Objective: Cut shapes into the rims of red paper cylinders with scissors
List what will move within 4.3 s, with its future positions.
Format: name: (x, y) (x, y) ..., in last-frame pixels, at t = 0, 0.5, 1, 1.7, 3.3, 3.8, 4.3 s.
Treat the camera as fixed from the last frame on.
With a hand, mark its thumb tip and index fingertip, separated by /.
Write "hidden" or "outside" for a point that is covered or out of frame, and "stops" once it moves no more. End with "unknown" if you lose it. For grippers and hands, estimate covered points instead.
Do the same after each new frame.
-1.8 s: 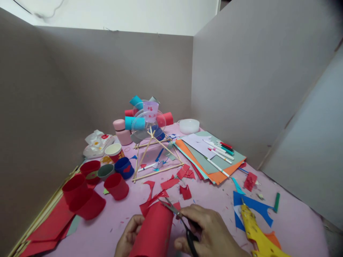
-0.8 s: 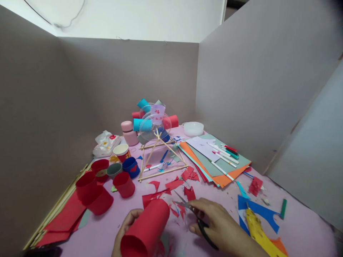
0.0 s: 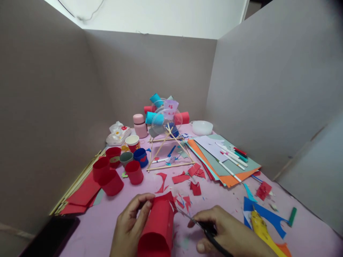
red paper cylinder: (157, 227) (158, 230) (173, 236) (166, 234) (166, 216) (168, 218) (167, 219)
black-handled scissors: (198, 224) (198, 227) (195, 234) (191, 230) (194, 216) stops
left hand: (151, 202)/(151, 200) (150, 202)/(152, 200) (163, 211)/(168, 211) (161, 205)/(160, 201) (156, 219)/(160, 191) (157, 225)/(165, 196) (158, 229)/(167, 198)
right hand: (196, 255)/(189, 230) (195, 256)/(188, 236) (187, 254)/(187, 247) (184, 255)/(190, 252) (188, 234)/(176, 222) (192, 229)/(180, 230) (188, 230)/(186, 230)

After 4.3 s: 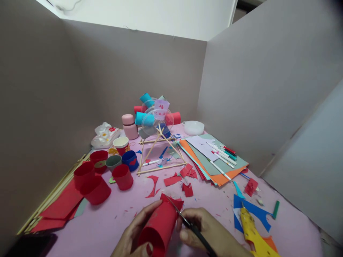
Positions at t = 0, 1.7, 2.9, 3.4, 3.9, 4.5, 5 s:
red paper cylinder: (158, 228) (153, 224) (158, 229) (158, 233) (154, 231) (161, 238) (159, 238)
left hand: (147, 240)/(158, 203) (139, 225)/(152, 195) (144, 235)/(157, 203) (148, 239)/(158, 201) (144, 233)/(152, 196) (152, 250)/(154, 201) (150, 249)/(154, 200)
right hand: (180, 238)/(178, 237) (176, 247)/(171, 232) (177, 248)/(180, 242) (178, 249)/(182, 243) (181, 246)/(179, 235) (182, 252)/(187, 243) (180, 250)/(185, 244)

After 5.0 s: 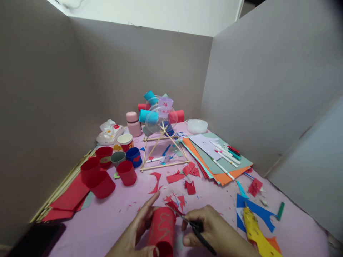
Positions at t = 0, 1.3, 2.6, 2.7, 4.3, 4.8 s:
red paper cylinder: (162, 232) (163, 225) (160, 220) (161, 221) (162, 219) (164, 220)
black-handled scissors: (190, 223) (191, 218) (189, 218) stops
left hand: (153, 243)/(157, 196) (147, 231)/(158, 192) (144, 213)/(157, 189) (144, 214)/(158, 190) (149, 204)/(158, 193) (152, 216)/(161, 194)
right hand: (181, 245)/(187, 239) (176, 229)/(180, 223) (173, 232)/(175, 219) (172, 235)/(174, 222) (173, 229)/(175, 221) (174, 231)/(177, 223)

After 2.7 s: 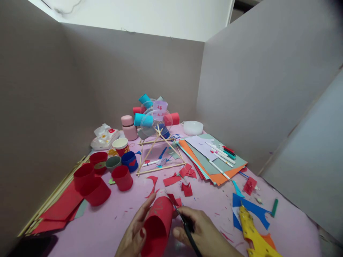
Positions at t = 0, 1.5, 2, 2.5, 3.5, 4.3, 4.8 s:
red paper cylinder: (158, 226) (158, 224) (161, 225) (157, 223) (163, 219) (164, 227) (159, 226)
black-handled scissors: (184, 222) (185, 219) (186, 219) (186, 219) (188, 211) (189, 209) (185, 220)
left hand: (140, 220)/(154, 194) (146, 209)/(154, 198) (148, 221)/(158, 199) (144, 213)/(156, 196) (150, 216)/(162, 194) (155, 223)/(153, 194) (150, 221)/(149, 194)
right hand: (169, 239)/(171, 227) (169, 233)/(172, 226) (171, 235)/(174, 227) (172, 230)/(173, 222) (177, 239)/(174, 199) (181, 228)/(173, 202) (174, 236)/(177, 232)

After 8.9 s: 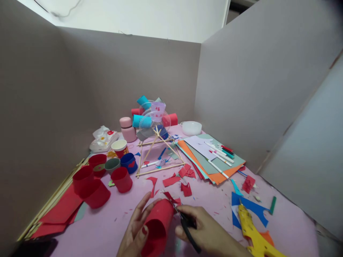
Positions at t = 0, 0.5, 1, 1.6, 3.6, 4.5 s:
red paper cylinder: (157, 226) (156, 227) (153, 226) hidden (160, 206) (166, 219)
black-handled scissors: (182, 218) (183, 219) (184, 212) (181, 209) (190, 211) (189, 208)
right hand: (176, 235)/(175, 230) (179, 238)/(180, 236) (175, 227)/(173, 218) (183, 208)/(167, 214) (179, 241)/(181, 187) (183, 232)/(179, 188)

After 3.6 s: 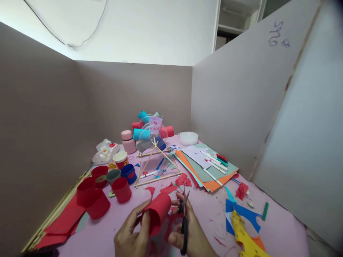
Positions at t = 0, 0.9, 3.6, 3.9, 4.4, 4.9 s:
red paper cylinder: (158, 213) (162, 224) hidden hidden hidden (147, 218)
black-handled scissors: (184, 216) (183, 213) (179, 221) (179, 219) (183, 217) (182, 208)
left hand: (147, 212)/(149, 206) (151, 215)/(153, 195) unknown
right hand: (172, 242)/(177, 195) (175, 233)/(174, 195) (170, 235)/(169, 216) (170, 231)/(170, 218) (171, 227)/(171, 220) (172, 220)/(173, 207)

